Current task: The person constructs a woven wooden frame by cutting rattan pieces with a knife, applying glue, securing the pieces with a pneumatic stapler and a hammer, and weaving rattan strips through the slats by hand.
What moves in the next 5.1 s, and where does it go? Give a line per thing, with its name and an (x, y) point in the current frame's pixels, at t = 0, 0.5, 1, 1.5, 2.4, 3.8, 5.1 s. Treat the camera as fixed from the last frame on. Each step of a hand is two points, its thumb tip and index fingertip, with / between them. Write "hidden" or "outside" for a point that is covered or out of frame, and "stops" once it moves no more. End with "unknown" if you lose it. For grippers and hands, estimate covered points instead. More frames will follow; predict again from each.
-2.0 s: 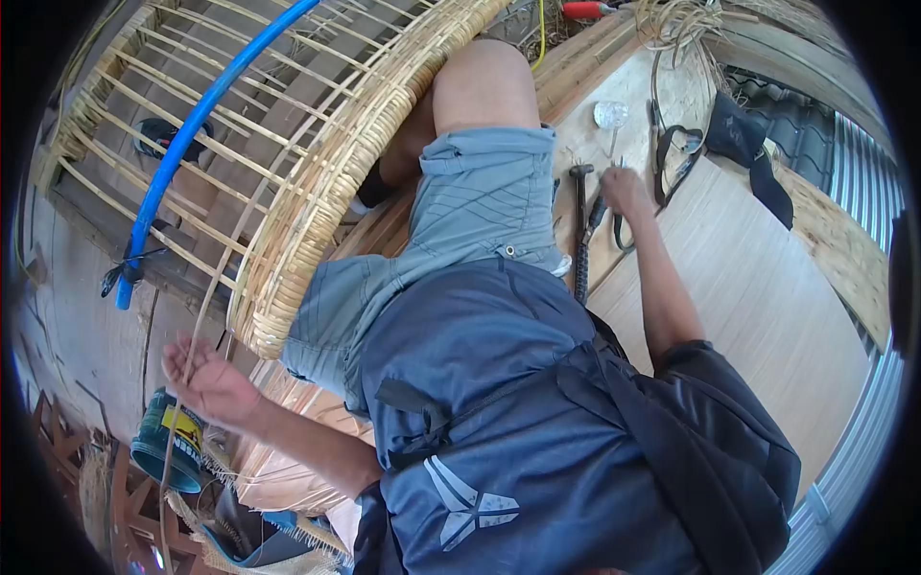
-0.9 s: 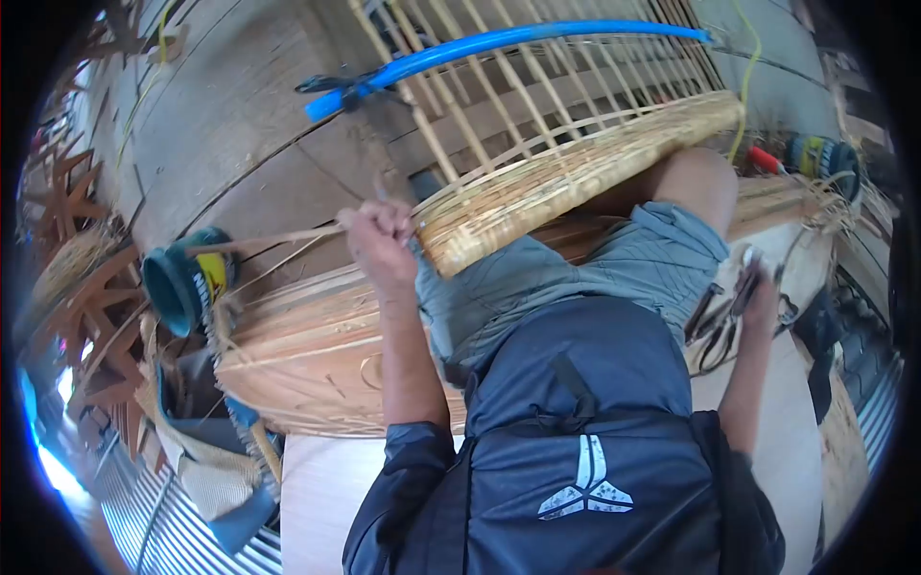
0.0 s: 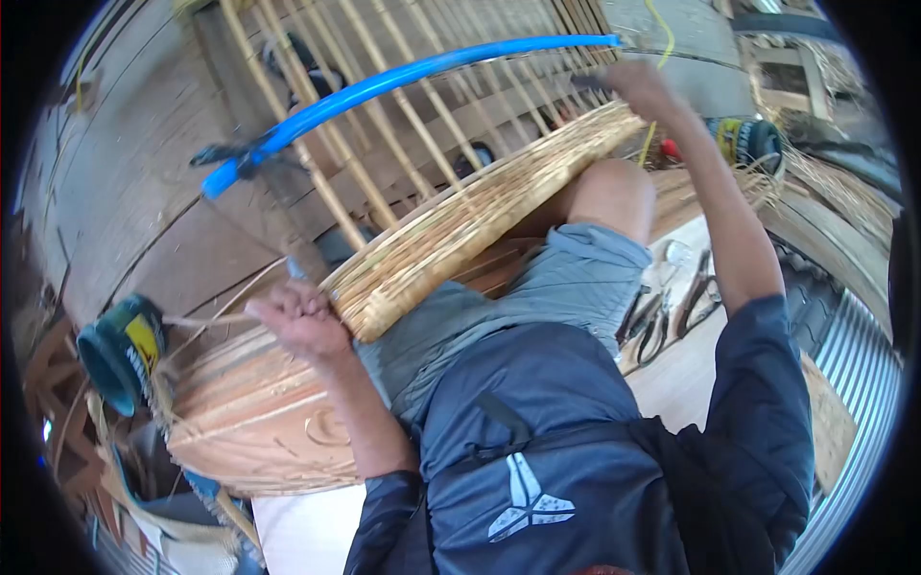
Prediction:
dark-handled knife: (591, 82) (499, 155) (456, 120) (355, 188) (356, 187) (689, 199) (630, 323)
long rattan strip: (247, 316) (246, 315) (255, 318) (217, 327) (237, 306) (244, 314) hidden
left hand: (240, 310)/(289, 319) (242, 307)/(288, 316) (246, 304)/(285, 303) (221, 315)/(268, 318) (240, 295)/(269, 311) (249, 303)/(276, 311) (681, 284)/(686, 268)
right hand: (604, 84)/(605, 90) (512, 145)/(532, 158) (454, 175)/(452, 175) (347, 248)/(376, 221) (351, 254)/(374, 215) (676, 226)/(668, 235) (702, 265)/(700, 267)

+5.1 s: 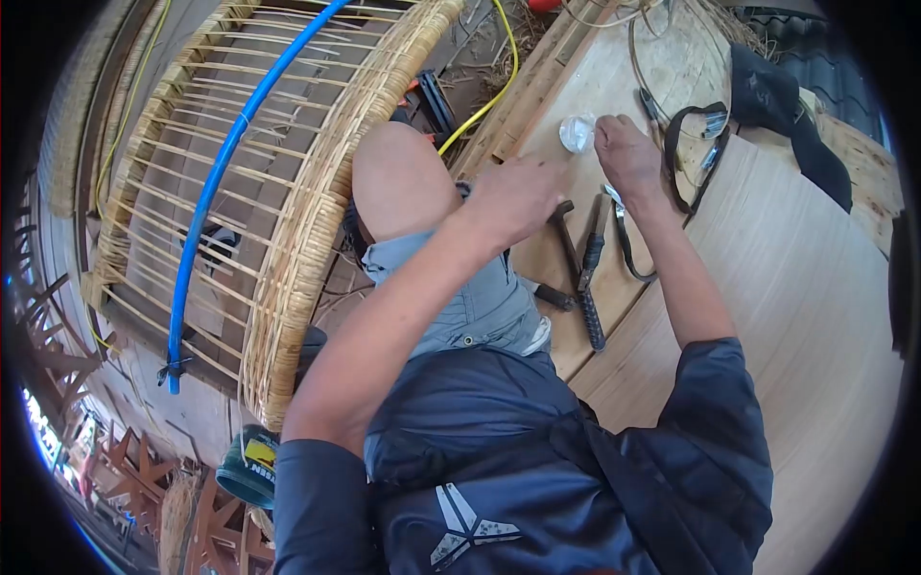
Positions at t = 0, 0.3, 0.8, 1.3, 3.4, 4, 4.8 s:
long rattan strip: hidden hidden hidden (213, 449) hidden (240, 418) (245, 427)
thin glue applicator stick: (591, 139) (578, 160) hidden hidden (257, 373) (255, 386) hidden
left hand: (556, 196)/(557, 164) (576, 203)/(582, 156) (559, 207)/(554, 162) (365, 374)/(365, 358) unknown
right hand: (604, 129)/(605, 132) (594, 136)/(595, 138) (614, 140)/(617, 143) (637, 133)/(632, 124) (236, 405)/(233, 409) (235, 423)/(236, 421) (624, 166)/(627, 151)

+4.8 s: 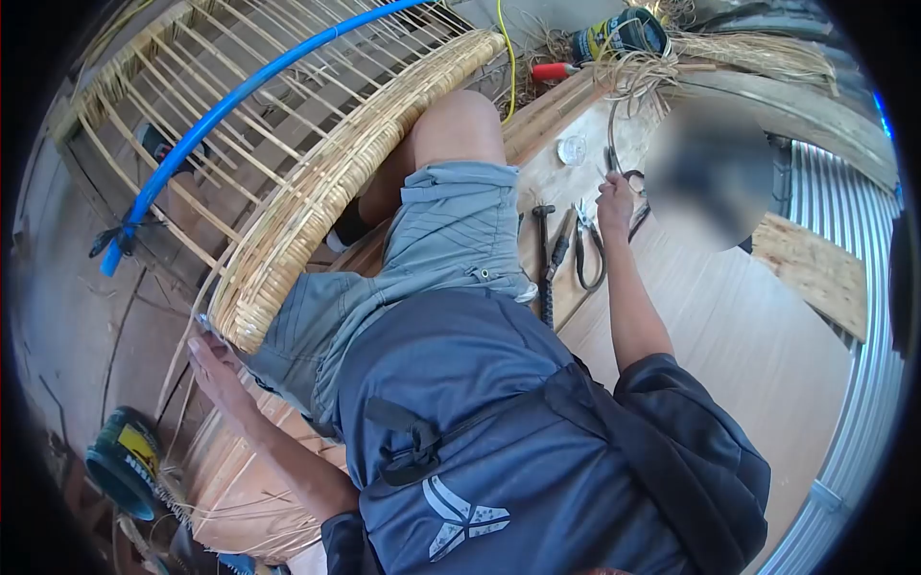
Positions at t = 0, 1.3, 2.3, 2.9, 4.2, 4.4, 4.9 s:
long rattan strip: (184, 345) (136, 360) (143, 342) (161, 315) (161, 312) (158, 331) (146, 328)
orange pneumatic stapler: hidden hidden hidden hidden (405, 98) (409, 97) (482, 110)
left hand: (193, 338)/(206, 328) (157, 342)/(182, 353) (172, 342)/(192, 351) (164, 329)/(187, 348) (161, 337)/(182, 361) (156, 357)/(180, 384) (177, 347)/(168, 345)
right hand: (604, 184)/(606, 177) (239, 337)/(201, 293) (217, 274)/(231, 243) (630, 214)/(625, 216) (406, 129)/(410, 130) (419, 123)/(409, 122) (467, 105)/(457, 103)

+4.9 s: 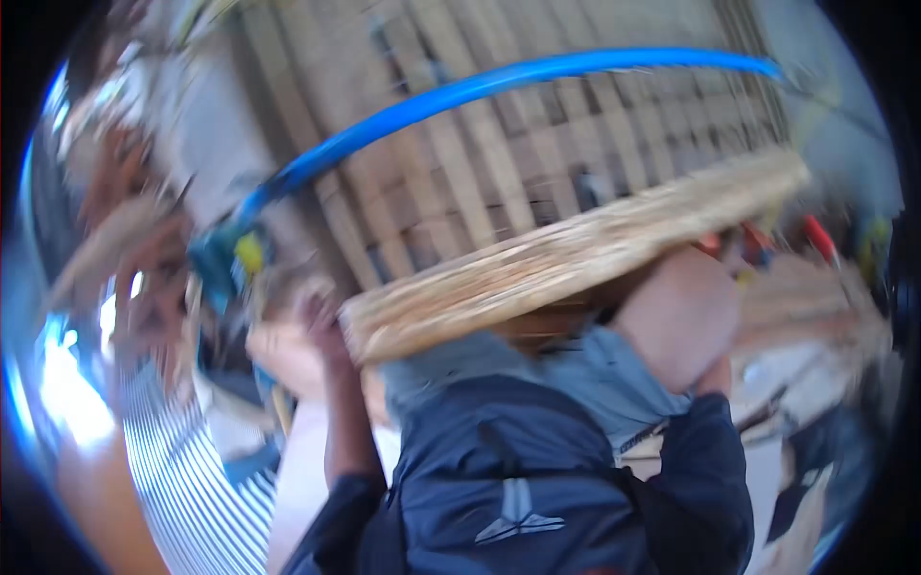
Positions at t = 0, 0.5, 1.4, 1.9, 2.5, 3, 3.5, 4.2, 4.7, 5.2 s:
long rattan strip: (295, 281) (298, 276) (304, 277) (314, 281) (308, 279) (304, 278) (293, 272) (288, 281) (284, 294) (304, 309)
orange pneumatic stapler: (741, 247) (841, 243) (601, 331) (615, 339) (596, 323) stops
left hand: (315, 302)/(307, 293) (303, 291)/(320, 312) (313, 288)/(328, 311) (313, 291)/(330, 316) (319, 285)/(333, 302) (313, 292)/(331, 312) (317, 294)/(332, 310) (312, 299)/(330, 317) (308, 313)/(327, 319) (361, 401)/(367, 403)
right hand: (733, 231)/(727, 218) (839, 239)/(846, 233) (588, 375)/(600, 330) (578, 385)/(612, 338) (705, 491)/(712, 472) (374, 361)/(340, 330) (351, 356)/(325, 326) (353, 343)/(319, 318) stops

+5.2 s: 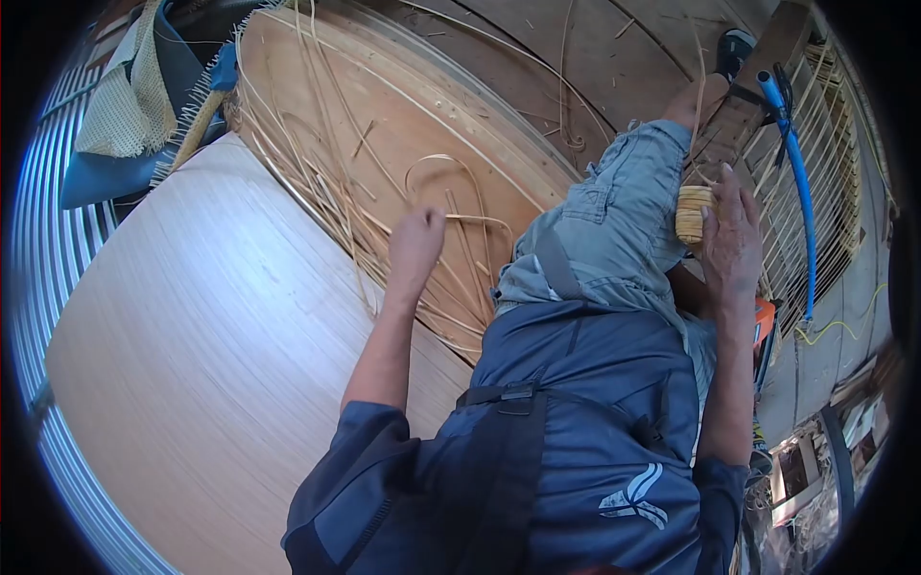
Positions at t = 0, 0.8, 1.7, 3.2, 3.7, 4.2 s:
long rattan strip: (698, 122) (698, 122) (698, 122) (716, 187) (715, 181) (722, 196)
short rattan piece: hidden (480, 270) (459, 230) (730, 190) (720, 191) (717, 198)
left hand: (445, 211)/(438, 217) (485, 275)/(474, 261) (480, 251)/(474, 253) (709, 181)/(693, 180) (717, 170)/(687, 186) (719, 183)/(680, 187)
right hand: (712, 210)/(726, 167) (711, 211)/(722, 172) (725, 211)/(728, 177) (730, 201)/(724, 218) (721, 197)/(722, 215) (727, 207)/(728, 213)

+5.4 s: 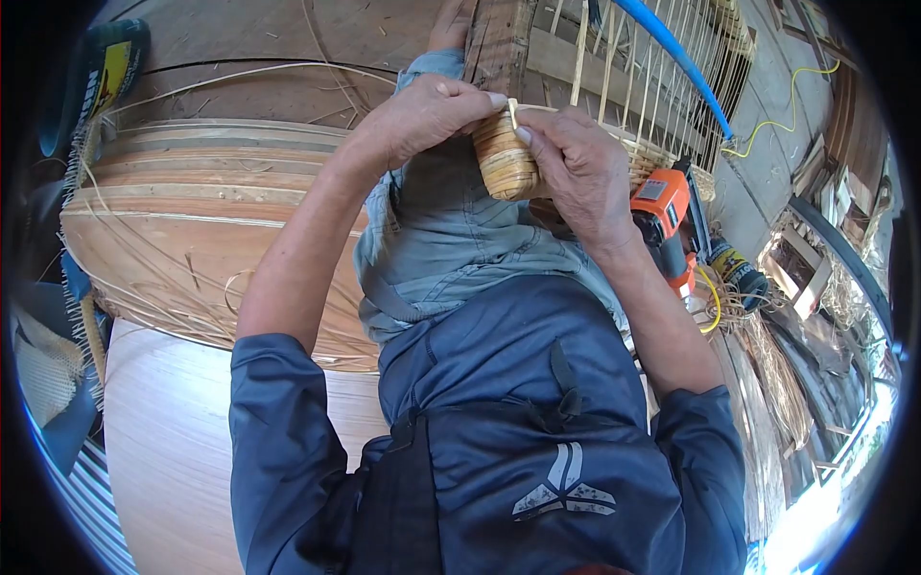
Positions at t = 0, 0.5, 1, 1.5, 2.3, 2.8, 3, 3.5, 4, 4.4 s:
orange pneumatic stapler: (668, 227) (668, 227) (668, 227) (668, 227) (668, 227) (693, 229) (734, 224) (275, 54) (318, 55) (583, 106)
right hand: (526, 136)/(524, 123) (528, 138)/(526, 125) (528, 146)/(526, 130) (528, 144)/(530, 129) (696, 260)/(721, 245) (684, 261)/(704, 218) (745, 281)/(724, 266) (684, 217)/(642, 195) (676, 215)/(642, 182) (649, 242)/(623, 221)

